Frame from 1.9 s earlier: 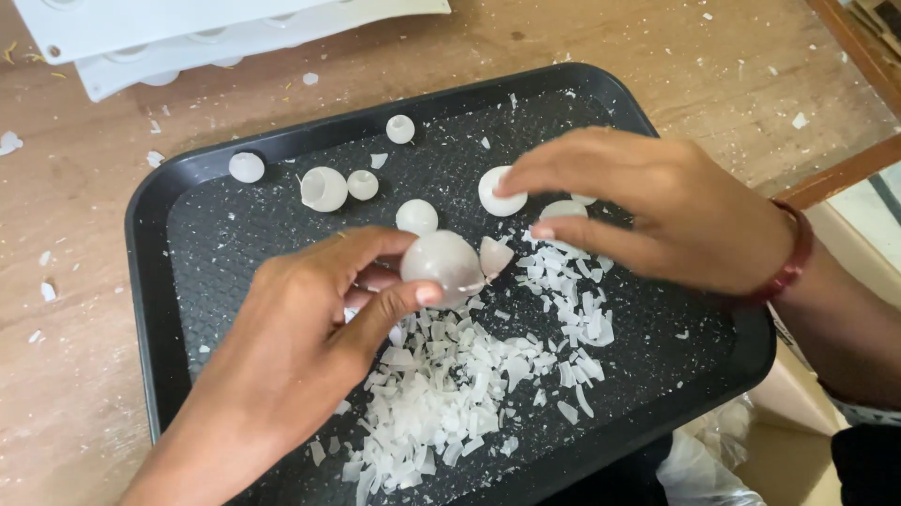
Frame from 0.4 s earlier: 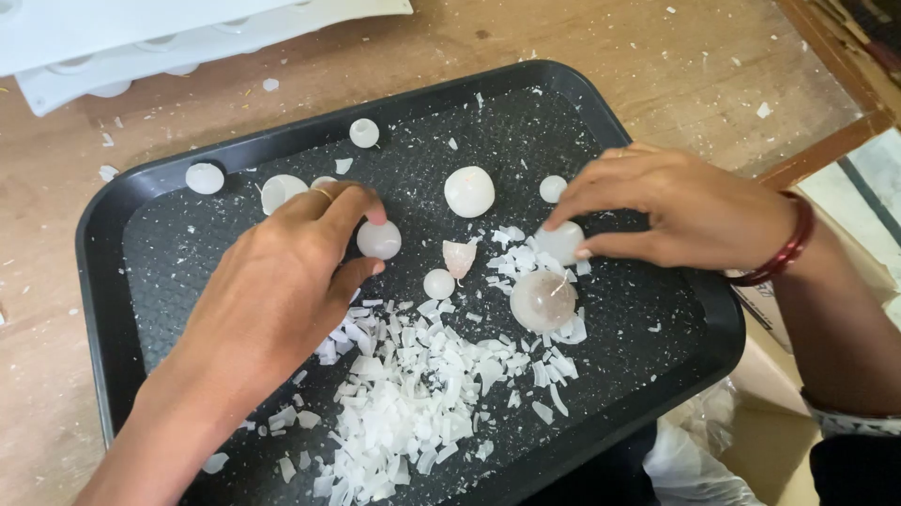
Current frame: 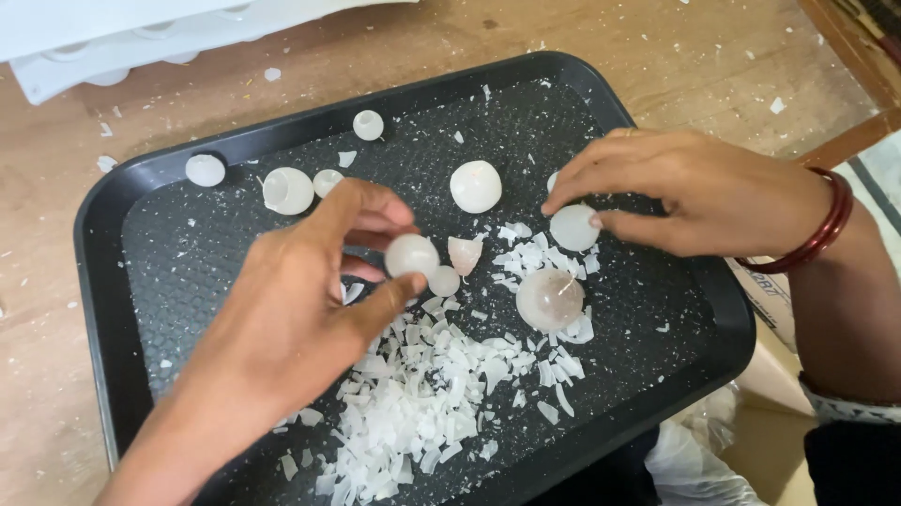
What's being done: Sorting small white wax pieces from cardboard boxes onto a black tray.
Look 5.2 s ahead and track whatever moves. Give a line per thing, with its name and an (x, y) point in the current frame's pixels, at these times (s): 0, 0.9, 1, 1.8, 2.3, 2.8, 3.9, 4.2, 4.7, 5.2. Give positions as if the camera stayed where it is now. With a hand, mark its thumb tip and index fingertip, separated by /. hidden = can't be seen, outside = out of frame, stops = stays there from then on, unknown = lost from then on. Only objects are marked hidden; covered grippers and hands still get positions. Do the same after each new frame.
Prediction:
large white wax ball: (476, 187) (575, 173) (583, 172) (484, 331) (473, 307) stops
medium white wax ball: (411, 257) (434, 401) (432, 428) (473, 293) (474, 269) (474, 269) (474, 269) (474, 269) (474, 269) (496, 210)
medium translucent wax ball: (574, 226) (568, 214) (568, 214) (568, 214) (568, 214) (568, 214) (513, 246) (568, 270) stops
pink wax fragment: (465, 254) (465, 254) (465, 254) (465, 254) (465, 254) (465, 254) (465, 254) (465, 254) (465, 254) (561, 217)
left hand: (412, 280)/(402, 227) (440, 410)/(445, 360) (448, 437)/(445, 380) (444, 299)/(468, 253) (451, 343)/(395, 234) (518, 465)/(497, 425) (440, 385)/(426, 336) (467, 391)/(451, 347) (527, 410)/(522, 374) (413, 387)/(399, 345)
right hand: (601, 233)/(557, 207) (598, 175)/(550, 165) (604, 183)/(556, 167) (542, 333)/(500, 273) (596, 256)/(555, 210) (652, 196)/(649, 122) (564, 254)/(526, 213) (562, 189)/(532, 155) (528, 211)/(487, 197) (579, 222)/(538, 203)

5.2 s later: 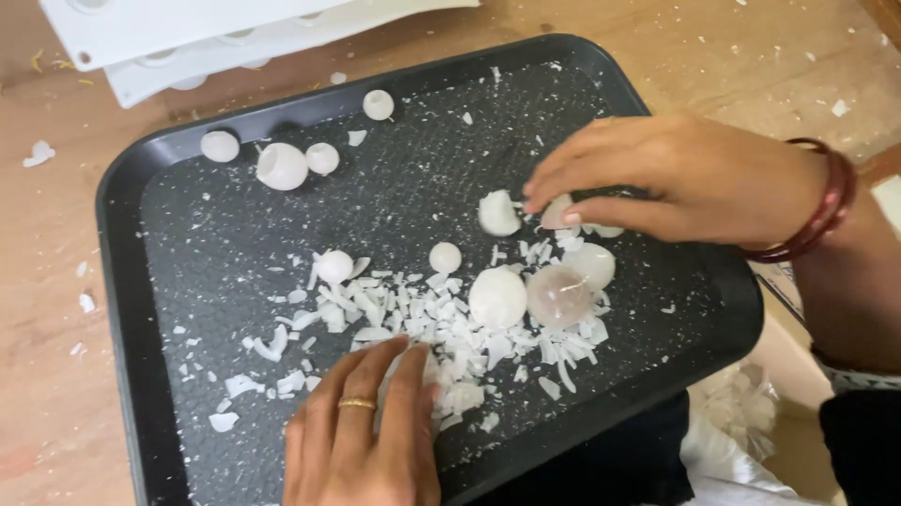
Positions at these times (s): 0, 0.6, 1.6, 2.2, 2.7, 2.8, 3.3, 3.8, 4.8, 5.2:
medium white wax ball: (498, 212) (487, 207) (478, 225) (459, 281) (373, 318) (332, 332) (322, 310) stops
medium wax ball with long wick: (282, 166) (282, 166) (282, 166) (282, 166) (282, 166) (282, 166) (282, 166) (266, 140) (493, 157) (483, 158)
small white wax ball: (377, 104) (377, 104) (377, 104) (377, 104) (377, 104) (377, 104) (357, 89) (443, 176) (495, 225) (495, 225)
pink wax fragment: (559, 214) hidden (536, 211) stops
left hand: (426, 390)/(411, 349) (455, 359)/(438, 319) (436, 362)/(415, 321) (481, 347)/(424, 278) (384, 350)/(363, 304) (343, 358)/(312, 317) (251, 311)/(211, 254) (281, 174)/(276, 125) (285, 220)/(290, 195) (240, 174)/(219, 118)
right hand: (582, 221)/(541, 204) (505, 237)/(459, 203) (493, 255)/(460, 212) (496, 300)/(452, 259) (513, 227)/(490, 221) (532, 204)/(507, 196) (423, 139)/(376, 96) (466, 158)/(450, 146) (516, 177)/(483, 133) (525, 188)/(487, 149)

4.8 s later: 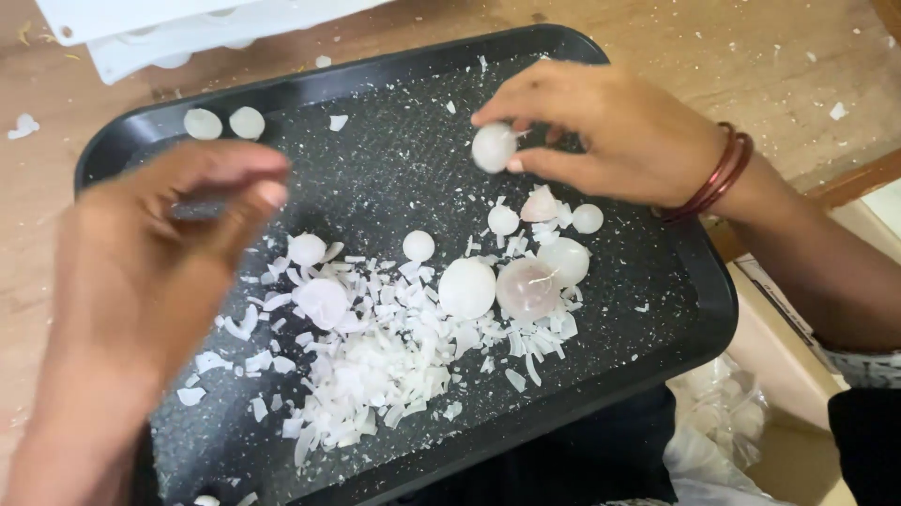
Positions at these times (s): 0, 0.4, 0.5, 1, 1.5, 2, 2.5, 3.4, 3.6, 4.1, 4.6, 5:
medium wax ball with long wick: (494, 146) (484, 147) (484, 147) (472, 112) stops
small white wax ball: (203, 124) (203, 124) (203, 124) (364, 214) (435, 249) (514, 289) (581, 254) (607, 261) stops
small white wax ball: (246, 122) (246, 122) (239, 122) (369, 167) (466, 190) (569, 214) stops
small white wax ball: (503, 219) (503, 219) (503, 219) (503, 219) (503, 219) (503, 219) (503, 219) (476, 158) (486, 155) (565, 175) stops
small white wax ball: (418, 246) (418, 246) (418, 246) (418, 246) (418, 246) (418, 246) (418, 246) (400, 209) (406, 193) (417, 199) (436, 210) (478, 258)
left hand: (279, 205)/(285, 180) (238, 159)/(218, 100) (250, 157)/(233, 105) (370, 186)/(401, 184) (532, 271)/(534, 234) (511, 267)/(510, 257) (552, 309)/(535, 279) (399, 217)/(406, 195) (391, 208)/(404, 184) (430, 212)/(412, 179) (446, 233)/(431, 198) (502, 295)/(474, 228)
right hand: (518, 169)/(485, 123) (528, 180)/(489, 139) (532, 184)/(492, 142) (557, 194)/(516, 149) (559, 257)/(532, 229) (595, 268)/(572, 230) (591, 288)/(570, 261) (484, 194)/(464, 171) (496, 176)/(475, 160) (590, 185)/(577, 172) (607, 216)/(582, 192) (520, 283)/(495, 230)

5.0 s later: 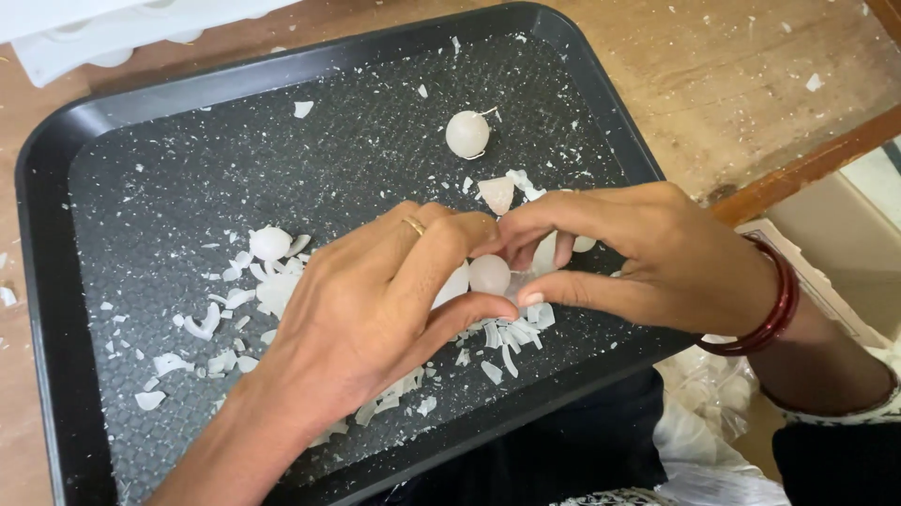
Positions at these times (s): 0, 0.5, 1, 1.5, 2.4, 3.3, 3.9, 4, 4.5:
medium white wax ball: (289, 326) (289, 326) (289, 326) (289, 326) (289, 326) (277, 255) (465, 331) (482, 332) (472, 312)
small white wax ball: (489, 274) (554, 207) (573, 221) (581, 261) (516, 363) stops
left hand: (514, 316)/(486, 244) (479, 266)/(432, 185) (419, 212)/(406, 188) (399, 258)/(391, 235) (381, 344)/(371, 311) (273, 274)/(262, 234) (453, 327)/(455, 303) (462, 326)/(465, 305) (476, 348)/(462, 280)
right hand: (532, 299)/(506, 242) (581, 230)/(568, 193) (608, 225)/(592, 207) (603, 270)/(585, 243) (580, 156)/(554, 142) (622, 187)/(568, 184) (519, 352)/(488, 278) (513, 370)/(482, 294) (504, 339)/(478, 277)

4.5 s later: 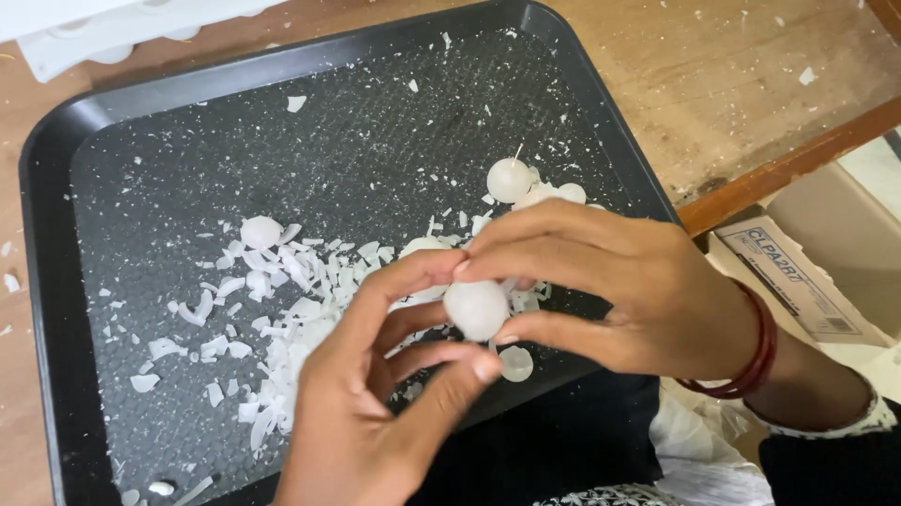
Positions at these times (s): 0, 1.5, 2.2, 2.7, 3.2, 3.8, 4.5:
large pinkish wax ball: (485, 253) (485, 253) (485, 253) (485, 253) (485, 253) (485, 253) (486, 274)
small white wax ball: (260, 233) (468, 302) (499, 285) (552, 226) (573, 200) (559, 218) hidden
left hand: (476, 341)/(463, 271) (439, 299)/(456, 278) (465, 303)/(461, 284) (412, 314)/(418, 323) (394, 318)/(381, 311) (408, 318)/(394, 298) (405, 313)/(387, 273)
right hand: (505, 333)/(481, 268) (514, 331)/(491, 268) (527, 306)/(499, 259) (565, 244)/(543, 207) (593, 223)/(562, 188) (585, 215)/(556, 166) (500, 306)/(455, 259)

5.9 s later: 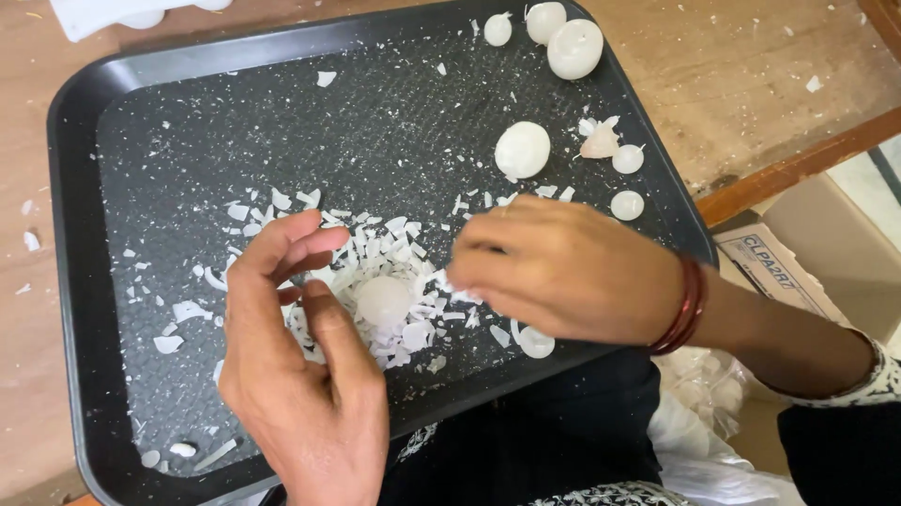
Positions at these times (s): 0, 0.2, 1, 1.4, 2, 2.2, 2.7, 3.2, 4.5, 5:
white wax flake: hidden (549, 244) (485, 260) hidden hidden hidden hidden hidden hidden hidden
left hand: (307, 299)/(297, 225) (310, 318)/(279, 216) (456, 245)/(462, 239) (423, 269)/(442, 231) (476, 280)/(457, 239) (500, 289)/(457, 269) (446, 264)/(430, 259) (437, 281)/(441, 257) (433, 259)/(423, 271) (417, 278)/(433, 232)
right hand: (482, 310)/(460, 286) (500, 264)/(487, 245) (505, 244)/(494, 230) (523, 255)/(485, 255) (505, 265)/(491, 246) (505, 244)/(500, 228) (493, 248)/(487, 248) (493, 238)/(477, 237) (464, 248)/(464, 236) (534, 244)/(479, 237)

